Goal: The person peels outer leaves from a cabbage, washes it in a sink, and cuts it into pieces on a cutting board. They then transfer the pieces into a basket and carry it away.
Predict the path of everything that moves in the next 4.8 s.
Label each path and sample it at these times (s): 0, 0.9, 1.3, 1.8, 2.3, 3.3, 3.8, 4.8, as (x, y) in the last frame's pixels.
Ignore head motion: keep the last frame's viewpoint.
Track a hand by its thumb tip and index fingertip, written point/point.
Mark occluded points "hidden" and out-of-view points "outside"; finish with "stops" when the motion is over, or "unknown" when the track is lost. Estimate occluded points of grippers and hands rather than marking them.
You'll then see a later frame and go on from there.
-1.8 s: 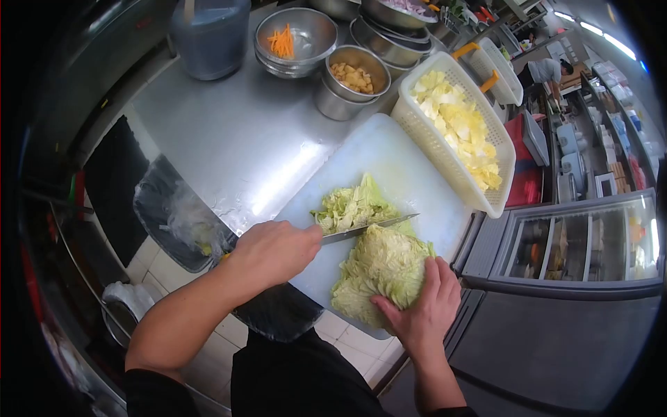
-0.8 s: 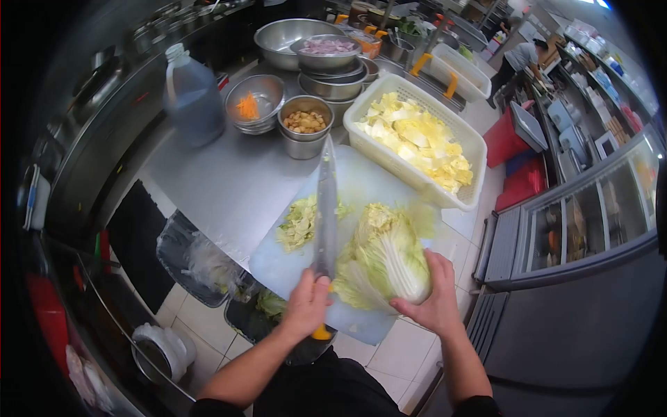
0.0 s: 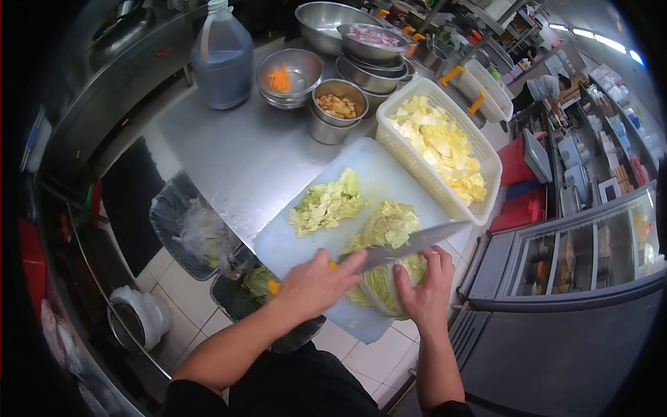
kitchen knife with yellow handle: (373, 255) (392, 264) (339, 233) (373, 275) (365, 252) (362, 225) (338, 258) (330, 261)
napa cabbage head: (390, 261) (389, 250) (388, 264) (383, 253) (393, 259) (386, 261) (378, 272) (384, 279)
left hand: (355, 282)/(359, 255) (373, 289)/(377, 264) (319, 260)/(321, 237) (338, 312)/(339, 287) (344, 285)/(341, 260) (341, 258)/(339, 234) (294, 298)/(297, 272) (278, 289)/(289, 261)
right hand: (399, 271)/(421, 247) (401, 274)/(428, 250) (404, 273)/(430, 253) (386, 288)/(425, 244) (398, 282)/(433, 238) (391, 290)/(426, 242) (411, 269)/(419, 255) (440, 255)/(436, 265)

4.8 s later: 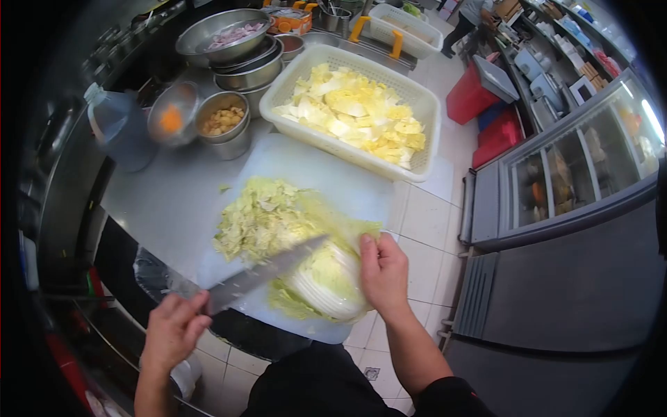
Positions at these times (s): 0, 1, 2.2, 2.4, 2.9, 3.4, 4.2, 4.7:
kitchen knife with yellow handle: (245, 281) (236, 250) (205, 214) (191, 259) (185, 333) (183, 349) (161, 339) (228, 321)
napa cabbage head: (325, 276) (305, 258) (356, 262) (356, 262) (356, 262) (356, 262) (356, 262) (340, 241)
pile of green cabbage trimmings: (261, 219) (261, 219) (281, 210) (273, 235) (251, 303) stops
left hand: (207, 321)/(203, 295) (217, 290)/(220, 280) (191, 232)/(195, 226) (172, 279)/(177, 273) (169, 356)/(167, 340) (179, 377)/(181, 368) (167, 371)/(165, 359) (229, 354)/(226, 338)
right hand: (363, 239)/(366, 251) (305, 295)/(312, 231) (257, 190)/(279, 179) (239, 237)/(252, 226) (228, 330)/(227, 313) (203, 281)/(209, 257) (220, 319)/(226, 268) (327, 263)/(374, 234)

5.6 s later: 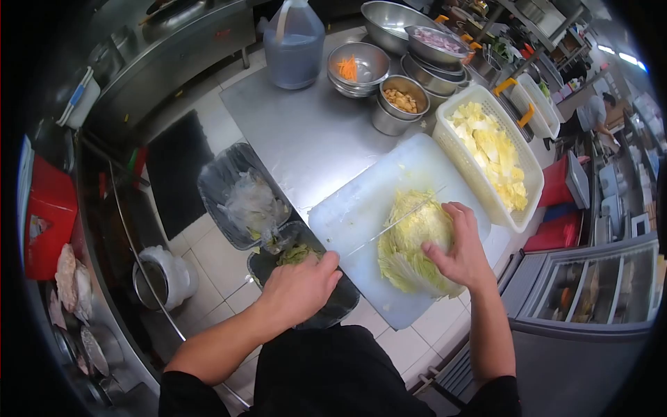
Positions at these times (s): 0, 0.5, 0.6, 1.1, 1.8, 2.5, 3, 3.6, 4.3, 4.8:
kitchen knife with yellow handle: (365, 243) (379, 225) (380, 224) (377, 217) (403, 248) (401, 277) (396, 275) (410, 251) (437, 262) (437, 262)
napa cabbage head: (419, 245) (417, 249) (418, 250) (420, 256) (423, 265) (425, 264) (424, 269) (430, 267) stops
bunch of yellow leafy cabbage slices: hidden (403, 202) (403, 202) (403, 202) (403, 202) (403, 202) (403, 202) (403, 202) (395, 198) (459, 153)
left hand: (338, 275)/(325, 265) (358, 253)/(353, 247) (357, 247)/(359, 241) (364, 248)/(355, 243) (384, 269)/(379, 259) (360, 319)/(344, 306) (380, 295)/(374, 279) (380, 271)/(386, 250) (422, 203)/(397, 163) (496, 155)/(474, 106)
right hand: (429, 245)/(446, 204) (426, 229)/(428, 207) (427, 231)/(430, 210) (433, 241)/(435, 221) (434, 240)/(440, 225) (446, 256)/(454, 236) (446, 253)/(456, 236) (464, 247)/(470, 232) (408, 225)/(409, 162) (479, 168)/(484, 113)

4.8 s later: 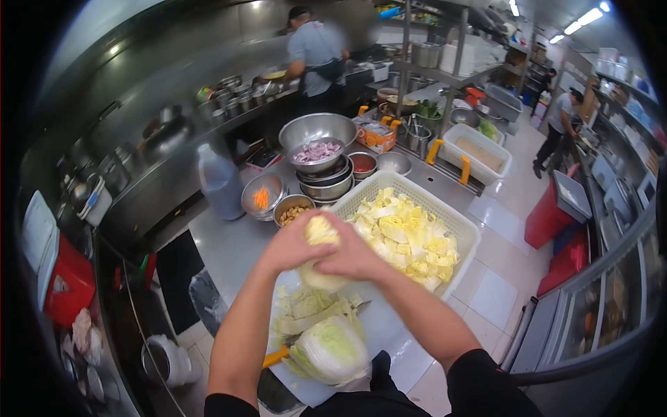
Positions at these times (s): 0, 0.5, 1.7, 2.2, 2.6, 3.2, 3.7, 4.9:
bunch of yellow leafy cabbage slices: (323, 253) (399, 234) (392, 246) (391, 202) (382, 208) (400, 230) (394, 221) (399, 238)
left hand: (332, 250)/(317, 210) (404, 243)/(395, 215) (391, 225)/(380, 207) (399, 208)/(397, 191) (376, 213)/(379, 200) (402, 216)/(391, 197) (397, 212)/(389, 204) (374, 233)/(367, 221)
right hand: (318, 266)/(326, 213) (408, 230)/(407, 211) (415, 249)/(407, 235) (406, 218)/(412, 188) (400, 220)/(405, 206) (432, 240)/(424, 229) (406, 217)/(410, 212) (447, 197)/(445, 195)

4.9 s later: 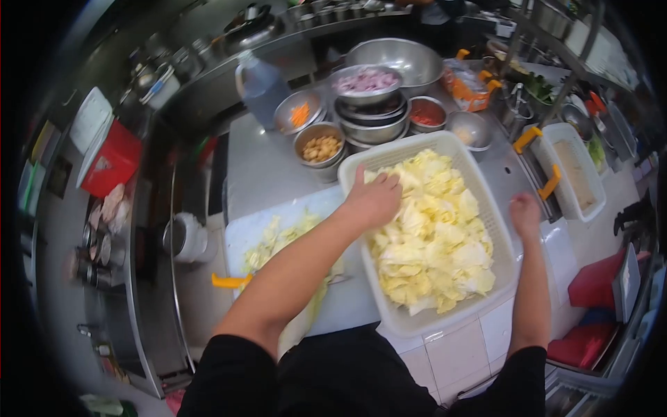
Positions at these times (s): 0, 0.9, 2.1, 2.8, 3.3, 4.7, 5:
kitchen knife with yellow handle: (245, 281) (268, 275) (254, 283) (261, 286) (261, 286) (257, 290) (237, 280)
napa cabbage head: (300, 318) (267, 305) (280, 314) stops
strip of pale cabbage leaf: hidden (316, 262) (316, 262) (318, 256) (313, 237) hidden hidden
left hand: (394, 204)/(397, 185) (238, 288)/(244, 275) (228, 299)/(235, 287) (235, 301)/(245, 291) (236, 300)/(246, 293) (231, 293)/(241, 286) (208, 300)/(212, 292)
right hand: (513, 204)/(512, 201) (247, 334)/(264, 294) (272, 249)/(272, 239) (279, 246)/(278, 239) (248, 233)/(255, 231) (205, 246)/(222, 222) (264, 339)/(301, 304)

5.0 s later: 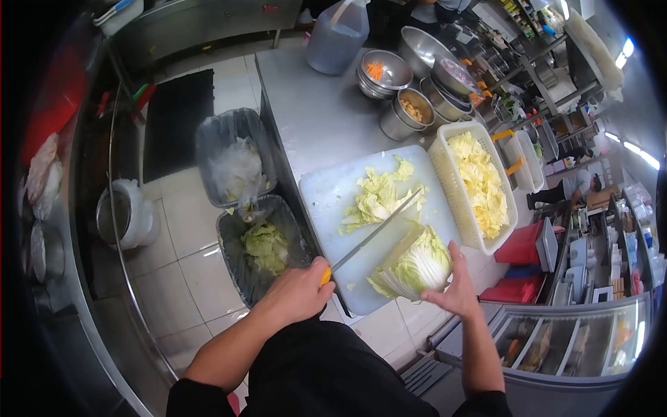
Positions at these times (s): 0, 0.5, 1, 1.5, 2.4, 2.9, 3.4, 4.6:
kitchen knife with yellow handle: (360, 245) (378, 255) (374, 268) (373, 266) (384, 237) (380, 242) stops
thick round cabbage slice: hidden hidden hidden hidden (404, 193) (405, 186) (463, 171) (485, 164)
left hand: (328, 285)/(318, 273) (357, 272)/(350, 267) (351, 300)/(336, 286) (347, 300)/(330, 288) (365, 244)/(368, 233) (397, 205)/(362, 177) (460, 170)/(447, 148) (482, 165)/(479, 153)
right hand: (420, 295)/(452, 244) (410, 288)/(447, 249) (431, 252)/(443, 236) (425, 253)/(437, 238) (426, 253)/(437, 237) (402, 217)/(405, 167) (448, 196)/(459, 152) (480, 161)/(479, 159)

